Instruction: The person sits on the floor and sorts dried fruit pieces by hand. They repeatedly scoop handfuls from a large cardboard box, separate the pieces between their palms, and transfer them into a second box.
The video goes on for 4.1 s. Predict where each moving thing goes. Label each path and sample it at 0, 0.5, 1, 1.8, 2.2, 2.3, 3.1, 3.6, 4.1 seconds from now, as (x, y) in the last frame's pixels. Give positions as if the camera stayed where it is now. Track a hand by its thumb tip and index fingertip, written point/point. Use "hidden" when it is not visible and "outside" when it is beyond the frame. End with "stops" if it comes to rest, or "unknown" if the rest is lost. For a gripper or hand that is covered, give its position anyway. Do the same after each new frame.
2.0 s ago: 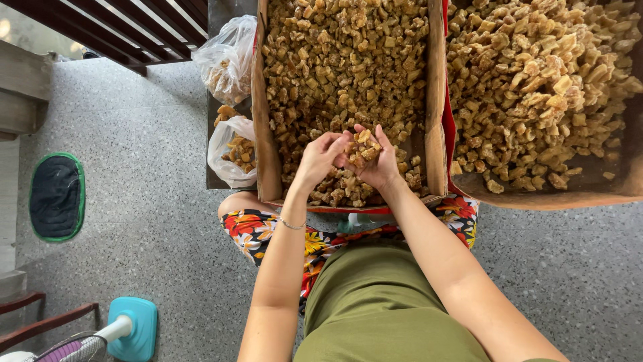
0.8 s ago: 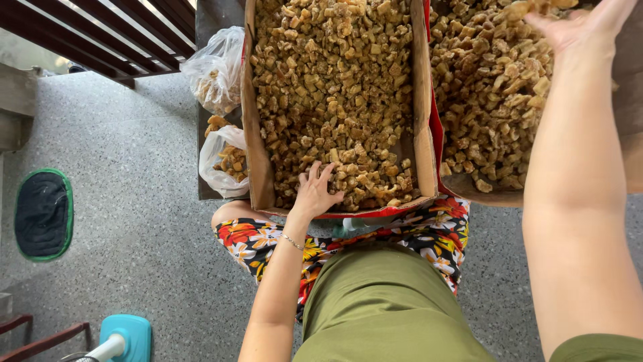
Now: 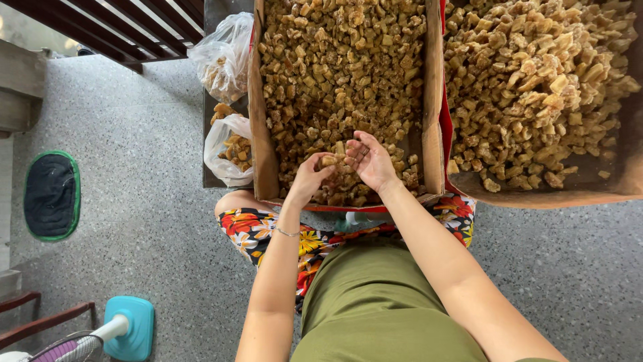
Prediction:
handful of dried fruit pieces: (336, 160) (347, 152) (355, 149) (379, 141) (359, 151) (358, 151) (368, 146) (365, 145) (357, 150)
left hand: (333, 167)/(334, 157) (332, 147)/(342, 144) (326, 145)/(324, 126) (330, 165)/(333, 153) (342, 163)/(352, 132) (339, 160)/(345, 128) (329, 140)/(325, 124) (324, 154)/(329, 148) (356, 148)/(354, 143)
right hand: (364, 136)/(358, 134) (363, 132)/(342, 136) (372, 127)/(352, 133) (387, 123)/(372, 121) (372, 126)/(348, 131) (370, 128)/(351, 130) (381, 124)/(363, 127) (382, 123)/(364, 123) (370, 127)/(346, 129)

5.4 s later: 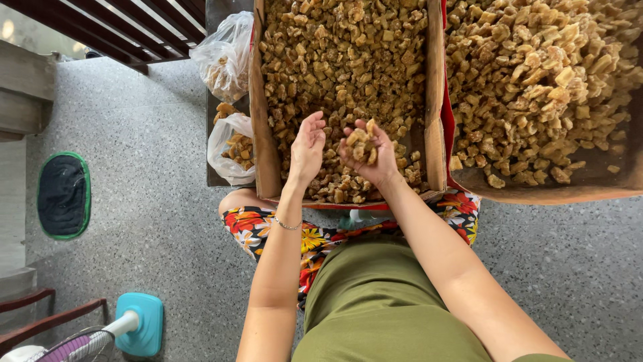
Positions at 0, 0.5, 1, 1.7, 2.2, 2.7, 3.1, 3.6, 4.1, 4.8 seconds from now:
handful of dried fruit pieces: (362, 144) (373, 139) (359, 142) (362, 145) (375, 138) (541, 7) hidden hidden hidden hidden
handful of dried fruit pieces: hidden hidden hidden hidden hidden hidden hidden hidden (337, 154) (350, 150)
left hand: (324, 134)/(322, 113) (349, 163)/(343, 141) (336, 143)/(339, 130) (343, 127)/(347, 111) (330, 164)/(332, 151) (350, 180)/(335, 151) (361, 196)/(345, 160) (359, 188)/(347, 158) (340, 170)/(344, 147) (338, 135)/(340, 118)
right hand: (376, 124)/(360, 122) (392, 121)/(376, 118) (376, 124)/(361, 119) (372, 127)/(353, 125) (390, 113)/(373, 117) outside (475, 49)/(463, 54) (380, 125)/(374, 127) (375, 124)/(359, 126) (368, 124)/(340, 124)

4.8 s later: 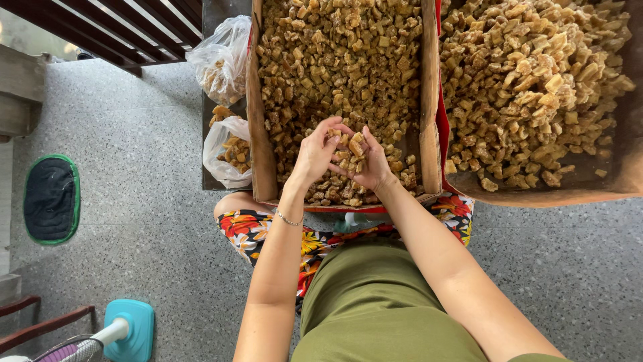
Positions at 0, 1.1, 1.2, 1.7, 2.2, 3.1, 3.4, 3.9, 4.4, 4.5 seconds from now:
handful of dried fruit pieces: (350, 152) (388, 133) (388, 135) (372, 139) (348, 152) (356, 153) (356, 147) (357, 147) (379, 136) (413, 112)
left hand: (338, 137)/(340, 120) (359, 165)/(363, 153) (363, 168)/(371, 155) (317, 147)/(320, 136) (336, 134)/(338, 123) (341, 138)/(341, 124) (327, 141)/(323, 113) (337, 134)/(335, 117) (319, 159)/(315, 146) (323, 164)/(313, 146)
right hand: (367, 126)/(339, 126) (412, 122)/(395, 113) (413, 122)/(395, 114) (394, 120)/(370, 113) (368, 124)/(342, 128) (374, 123)/(343, 128) (369, 125)/(348, 122) (377, 122)/(347, 122) (394, 111)/(380, 108) (438, 87)/(418, 86)

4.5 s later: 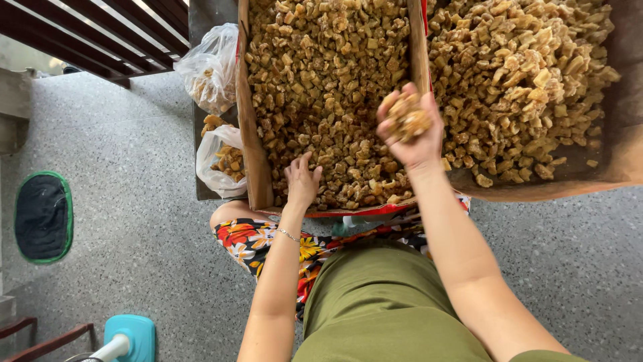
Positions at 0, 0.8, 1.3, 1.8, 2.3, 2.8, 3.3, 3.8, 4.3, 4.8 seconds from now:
handful of dried fruit pieces: hidden hidden hidden (314, 160) (350, 159) (344, 162) (340, 163) (336, 161) (338, 168) (342, 160)
left hand: (319, 169)/(308, 152) (348, 156)/(321, 116) (319, 179)/(315, 152) (322, 164)/(316, 151) (322, 140)/(327, 130) (337, 145)/(339, 131) (325, 142)/(327, 145) (315, 143)/(326, 147) (328, 149)/(325, 148) (316, 145)/(318, 143)
right hand: (430, 91)/(410, 90) (430, 90)/(428, 94) (365, 139)/(363, 140) (362, 136)/(353, 136) (362, 133)/(338, 131) (357, 134)/(331, 144) (344, 141)/(332, 145) (343, 143)/(336, 145) (337, 149)/(333, 150) (348, 143)/(335, 137)

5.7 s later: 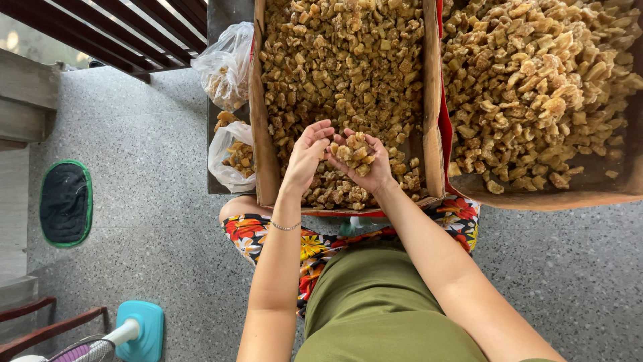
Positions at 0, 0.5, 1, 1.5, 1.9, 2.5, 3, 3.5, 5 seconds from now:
handful of dried fruit pieces: (354, 153) (355, 153) (356, 152) (355, 152) (353, 153) (478, 82) hidden hidden hidden
left hand: (325, 141)/(328, 123) (339, 137)/(336, 123) (345, 159)/(336, 142) (333, 151)/(330, 134) (328, 154)/(326, 135) (323, 174)/(312, 153) (356, 171)/(337, 142) (350, 193)/(340, 165) (338, 156)/(342, 159)
right hand: (367, 136)/(346, 130) (367, 136)/(345, 132) (368, 133)/(348, 129) (366, 133)/(348, 130) (365, 134)/(349, 132) (495, 56)/(485, 55) (517, 54)/(530, 45) (357, 176)/(353, 157) (351, 144)/(343, 143)

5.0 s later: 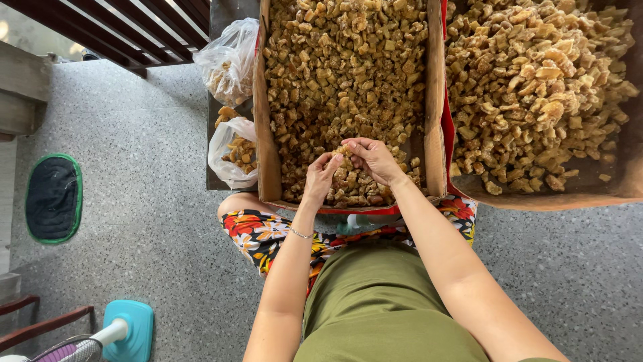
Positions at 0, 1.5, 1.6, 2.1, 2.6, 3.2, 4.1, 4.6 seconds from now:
handful of dried fruit pieces: (344, 151) (346, 160) (346, 161) (351, 156) (349, 158) (355, 156) (355, 152) (384, 138)
left hand: (340, 156)/(343, 158) (350, 160)/(349, 157) (347, 159)/(349, 157) (338, 148)/(346, 145) (339, 147)/(345, 133) (345, 133)/(346, 117) (340, 146)/(340, 130) (350, 166)/(353, 146)
right hand: (352, 143)/(344, 143) (351, 143)/(351, 164) (351, 143)/(354, 165) (360, 135)/(347, 148) (364, 130)/(342, 143) (372, 125)/(344, 136) (380, 122)/(346, 131) (403, 120)/(385, 118)

